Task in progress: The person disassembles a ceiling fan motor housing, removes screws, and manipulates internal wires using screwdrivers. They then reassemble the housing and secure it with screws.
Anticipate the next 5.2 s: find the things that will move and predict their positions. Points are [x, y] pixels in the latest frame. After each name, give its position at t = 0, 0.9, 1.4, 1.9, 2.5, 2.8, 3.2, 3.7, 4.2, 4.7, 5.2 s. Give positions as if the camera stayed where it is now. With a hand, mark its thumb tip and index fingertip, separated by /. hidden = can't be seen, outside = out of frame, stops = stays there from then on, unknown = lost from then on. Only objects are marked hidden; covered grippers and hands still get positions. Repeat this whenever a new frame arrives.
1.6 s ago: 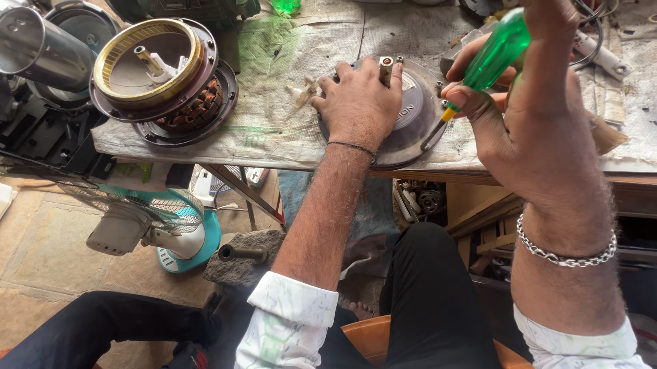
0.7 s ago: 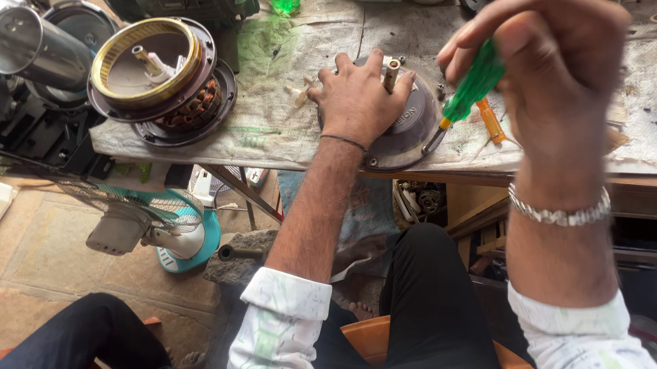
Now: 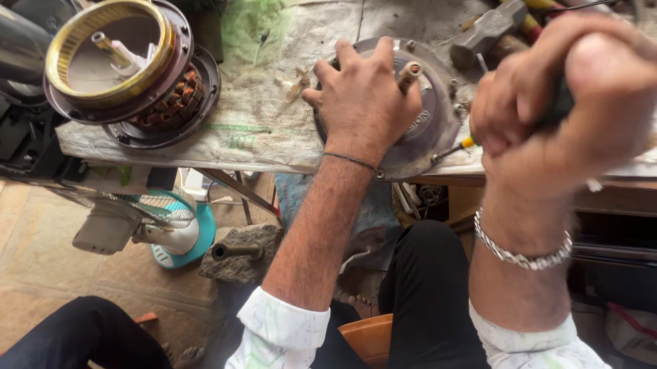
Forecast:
round brown fan motor housing: [395, 111] [387, 119] [392, 114] [391, 115] [390, 117] [390, 118] [397, 120] [385, 119] stops
green-handled screwdriver: [480, 137] [554, 54] [523, 75] [502, 85] [473, 101] [478, 131] [477, 152] [636, 59] [571, 60] [591, 68] [591, 68]
left hand: [406, 78]/[383, 52] [402, 73]/[384, 62] [405, 79]/[363, 74] [399, 64]/[348, 71] [411, 75]/[350, 60] [416, 86]/[362, 56] [401, 86]/[358, 58] [390, 76]/[387, 46] [409, 79]/[377, 46] [409, 97]/[342, 33] [423, 116]/[313, 35]
right hand: [612, 42]/[532, 108] [539, 86]/outside [493, 102]/[633, 11] [473, 108]/[566, 35] [465, 118]/[510, 94] [548, 63]/[527, 104] [590, 73]/[548, 137] [614, 61]/outside [583, 69]/[602, 49] [410, 81]/[399, 45] [392, 80]/[369, 61]

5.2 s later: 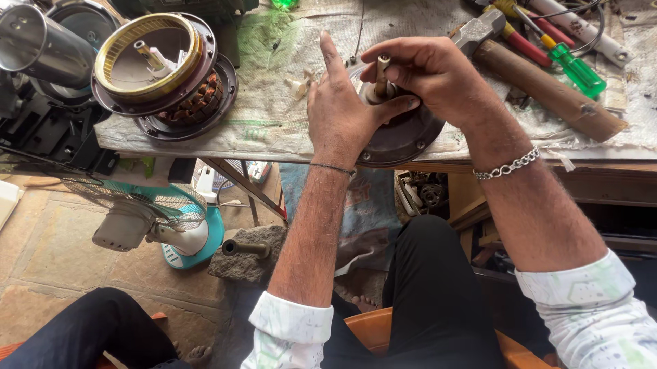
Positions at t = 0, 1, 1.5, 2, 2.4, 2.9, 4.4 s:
round brown fan motor housing: [383, 111] [382, 110] [383, 109] [384, 113] [388, 112] [384, 113] [496, 141]
left hand: [417, 107]/[317, 37] [416, 108]/[320, 39] [416, 109]/[322, 42] [406, 67]/[389, 39] outside/[409, 55] outside/[403, 59] outside
right hand: [388, 75]/[367, 58] [379, 79]/[375, 61] [369, 83]/[387, 58] [420, 73]/[441, 41] [382, 181]/[454, 96] [384, 181]/[460, 98] [440, 155]/[440, 100]

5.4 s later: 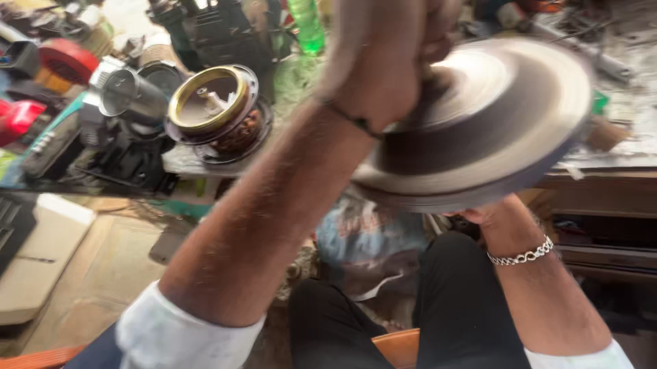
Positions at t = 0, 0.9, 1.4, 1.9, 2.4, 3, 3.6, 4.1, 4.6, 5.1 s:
round brown fan motor housing: [467, 125] [445, 140] [441, 140] [434, 136] [429, 136] [421, 138] [390, 127] [393, 124] stops
left hand: outside outside/[386, 31] outside/[392, 30] outside/[390, 36] outside/[387, 37] outside/[381, 47] [363, 23]/[359, 70] [384, 89]/[397, 72] [410, 99]/[382, 81] [405, 103]/[376, 78]
right hand: [440, 148]/[426, 122] [482, 136]/[459, 125] [489, 127]/[456, 116] [516, 117]/[460, 107] [507, 131]/[452, 114] [458, 155]/[429, 146] [442, 135]/[437, 113] [434, 136]/[443, 105] stops

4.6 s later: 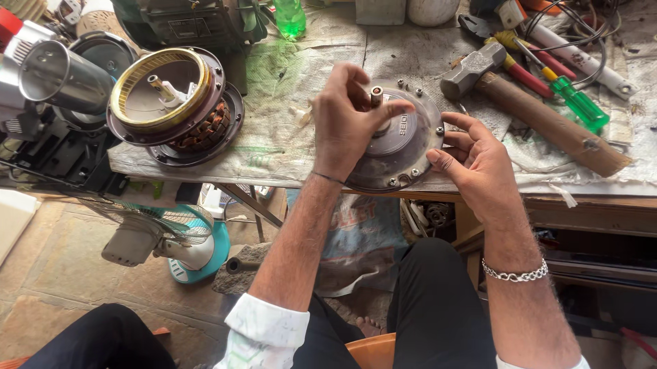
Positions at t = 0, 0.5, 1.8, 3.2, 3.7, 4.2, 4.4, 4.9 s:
small orange tester screwdriver: [463, 110] [463, 110] [463, 110] [474, 133] [465, 106] [442, 85] [440, 83] [419, 79]
left hand: [403, 110]/[371, 88] [397, 116]/[363, 83] [387, 126]/[362, 71] [376, 119]/[381, 90] [368, 108]/[382, 84] [373, 113]/[373, 94] stops
right hand: [429, 153]/[439, 117] [429, 154]/[441, 116] [426, 158]/[439, 120] [467, 135]/[477, 118] [452, 100]/[459, 88] [426, 80]/[449, 68] [426, 85]/[449, 68] [405, 86]/[424, 53]

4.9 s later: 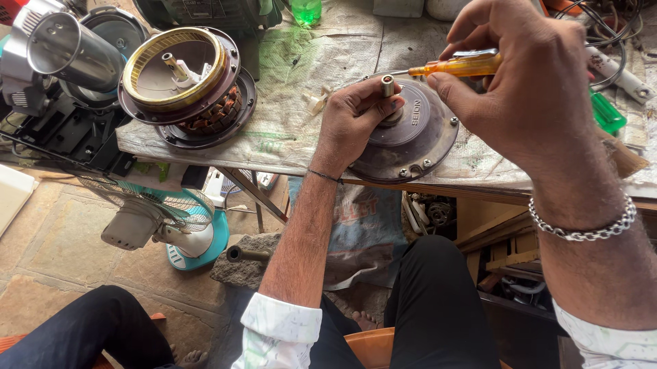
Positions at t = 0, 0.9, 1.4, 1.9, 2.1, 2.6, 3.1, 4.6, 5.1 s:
small orange tester screwdriver: [454, 67] [438, 51] [440, 46] [414, 51] [420, 48] [416, 75] [420, 79] hidden [412, 81]
left hand: [396, 103]/[396, 88] [395, 100]/[398, 86] [397, 103]/[400, 80] [395, 101]/[404, 68] [398, 101]/[406, 69] [398, 102]/[407, 69] [411, 101]/[418, 70] [404, 91]/[415, 65] [408, 88]/[412, 87]
right hand: [439, 73]/[464, 39] [424, 59]/[450, 23] [413, 56]/[441, 12] [417, 33]/[427, 14] [419, 58]/[436, 50] [431, 74]/[459, 68] [428, 74]/[458, 76] [419, 70]/[448, 67] [421, 88]/[434, 85]

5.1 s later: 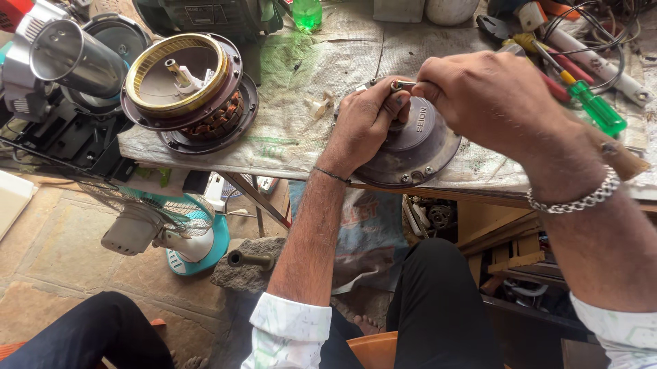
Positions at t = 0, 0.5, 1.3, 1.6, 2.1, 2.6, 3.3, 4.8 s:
small orange tester screwdriver: [413, 84] hidden hidden [449, 59] [441, 61] [450, 56] [397, 48] [471, 74]
left hand: [408, 91]/[413, 90] [405, 89]/[402, 100] [410, 90]/[412, 95] [409, 89]/[413, 92] [407, 90]/[411, 93] [408, 87]/[412, 93] [411, 89]/[410, 96] [398, 71]/[393, 74]
right hand: [422, 91]/[434, 87] [412, 84]/[411, 104] [418, 88]/[408, 70] [411, 72]/[409, 71] [414, 71]/[413, 62] [414, 72]/[405, 62] [417, 59]/[410, 42] [430, 58]/[426, 49]

